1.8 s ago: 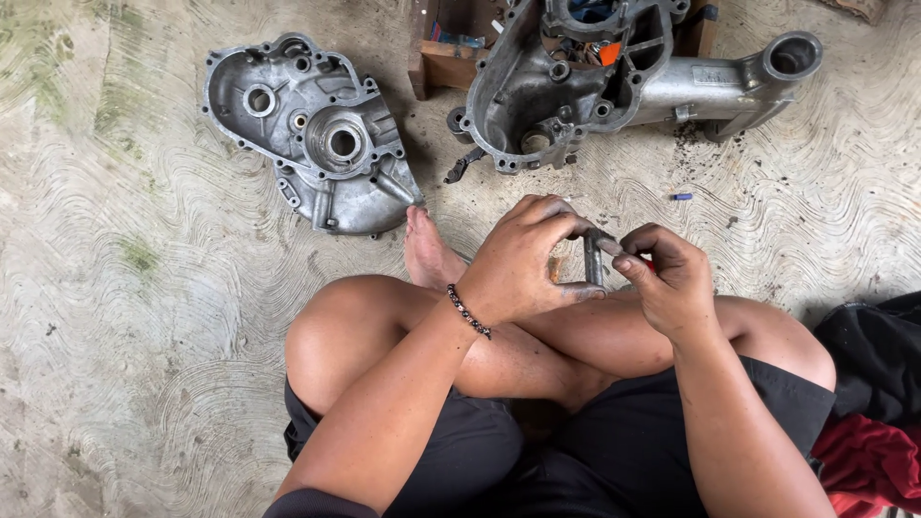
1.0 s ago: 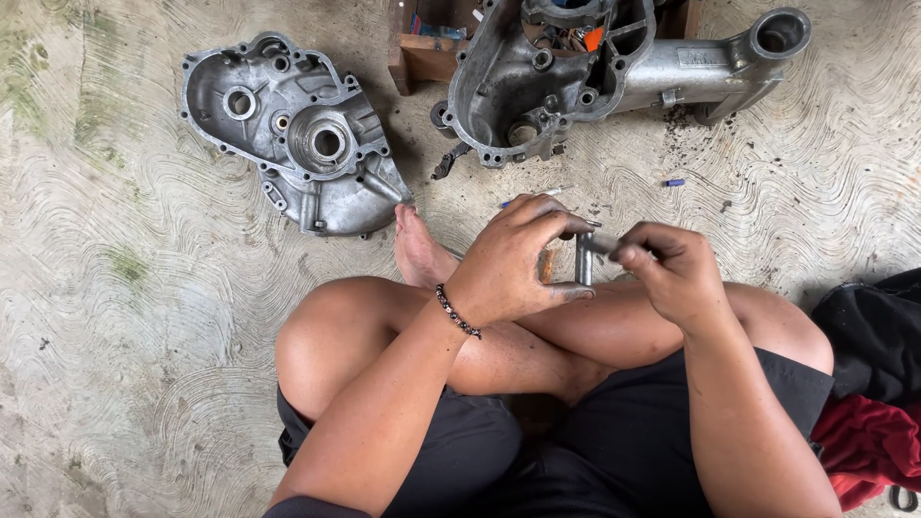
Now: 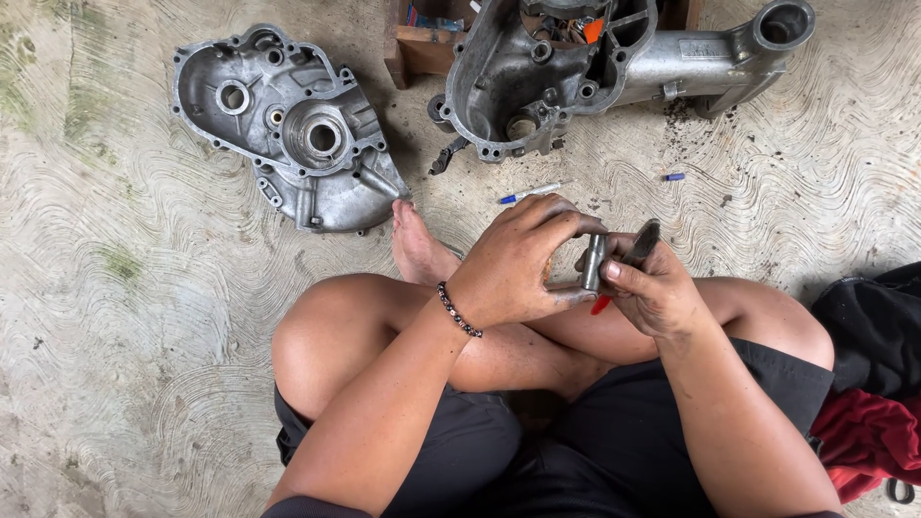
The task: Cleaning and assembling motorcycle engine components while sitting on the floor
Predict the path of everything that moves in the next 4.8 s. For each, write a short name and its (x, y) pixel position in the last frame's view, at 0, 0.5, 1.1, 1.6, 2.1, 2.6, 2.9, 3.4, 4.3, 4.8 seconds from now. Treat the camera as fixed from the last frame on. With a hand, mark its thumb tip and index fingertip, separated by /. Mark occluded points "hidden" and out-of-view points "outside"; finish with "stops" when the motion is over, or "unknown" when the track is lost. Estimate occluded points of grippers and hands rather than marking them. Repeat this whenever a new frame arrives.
scraper knife with red handle: (629, 263) (626, 270) (621, 278) (631, 245) (624, 252) (618, 270) (618, 276) (610, 284) (651, 234) (631, 252)
left hand: (595, 294)/(602, 229) (584, 280)/(586, 216) (582, 285)/(589, 225) (584, 287)/(587, 231) (581, 287)/(585, 230) (578, 288)/(584, 228) (579, 288)/(585, 229) (571, 282)/(590, 227) (588, 294)/(594, 241) (594, 299)/(590, 243)
right hand: (600, 269)/(595, 267) (637, 261)/(618, 286) (607, 273)/(614, 292) (616, 241)/(623, 244) (609, 247)/(614, 258) (606, 263)/(613, 284) (605, 268)/(617, 294) (603, 275)/(601, 293) (634, 243)/(651, 242) (622, 247)/(628, 262)

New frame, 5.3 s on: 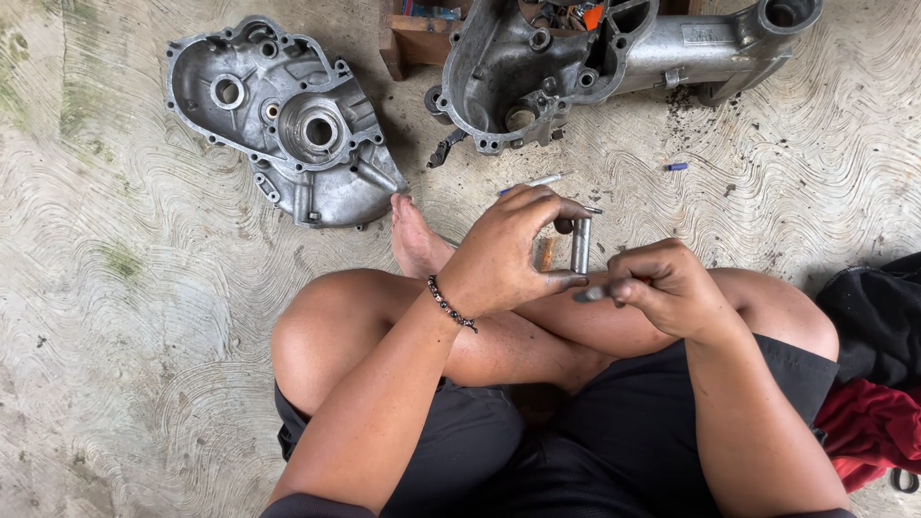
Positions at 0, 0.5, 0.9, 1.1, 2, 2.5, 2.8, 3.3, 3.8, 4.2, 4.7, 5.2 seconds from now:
short steel cylindrical pin: (580, 246) (583, 259) (583, 250) (587, 262) (591, 263) (583, 258) (577, 254) (562, 248) (560, 248) (563, 248) (575, 245) (593, 255)
scraper knife with red handle: (619, 288) (630, 249) (619, 303) (645, 226) (679, 213) (654, 219) (603, 313) (601, 260) (645, 224) (637, 233) (632, 239) (655, 249)
left hand: (586, 276)/(587, 215) (585, 285)/(591, 228) (585, 282)/(589, 222) (588, 291)/(597, 232) (587, 299)/(598, 240) (583, 288)/(591, 228) (582, 284)/(585, 225) (550, 277)/(565, 220) (555, 279)/(558, 224) (556, 278)/(556, 223) (572, 279)/(580, 218) (595, 282)/(604, 219)
right hand: (611, 290)/(619, 307) (617, 246)/(625, 266) (610, 299)/(625, 317) (638, 222)/(636, 245) (674, 201)/(669, 232) (640, 225)/(642, 238) (566, 340)/(574, 339) (602, 260)/(588, 260) (641, 227)/(641, 227) (629, 238)/(629, 234) (617, 235)/(622, 249) (614, 274)/(585, 237)

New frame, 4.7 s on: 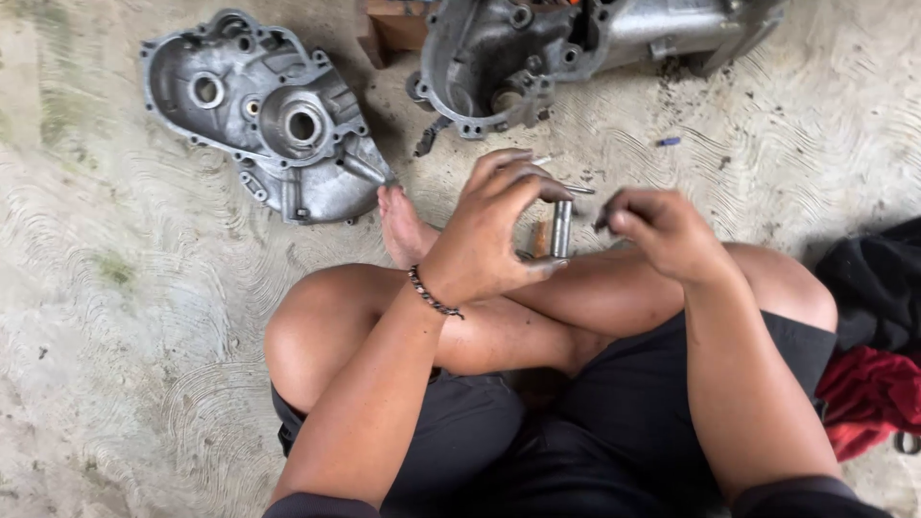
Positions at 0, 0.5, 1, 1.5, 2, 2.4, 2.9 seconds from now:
short steel cylindrical pin: (561, 229) (579, 238) (565, 228) (569, 232) stops
scraper knife with red handle: (622, 219) (644, 227) (608, 243) (667, 186) (640, 219) (663, 187) (626, 229)
left hand: (561, 263)/(564, 201) (583, 265)/(588, 200) (584, 251)/(570, 197) (571, 260)/(569, 200) (567, 254)/(569, 203) (567, 274)/(573, 212) (573, 270)/(570, 210)
right hand: (606, 215)/(612, 229) (603, 255)/(573, 219) (594, 247)/(590, 253) (654, 184)/(650, 198) (610, 229)/(615, 229) (622, 192)/(637, 194) (593, 249)/(599, 241)

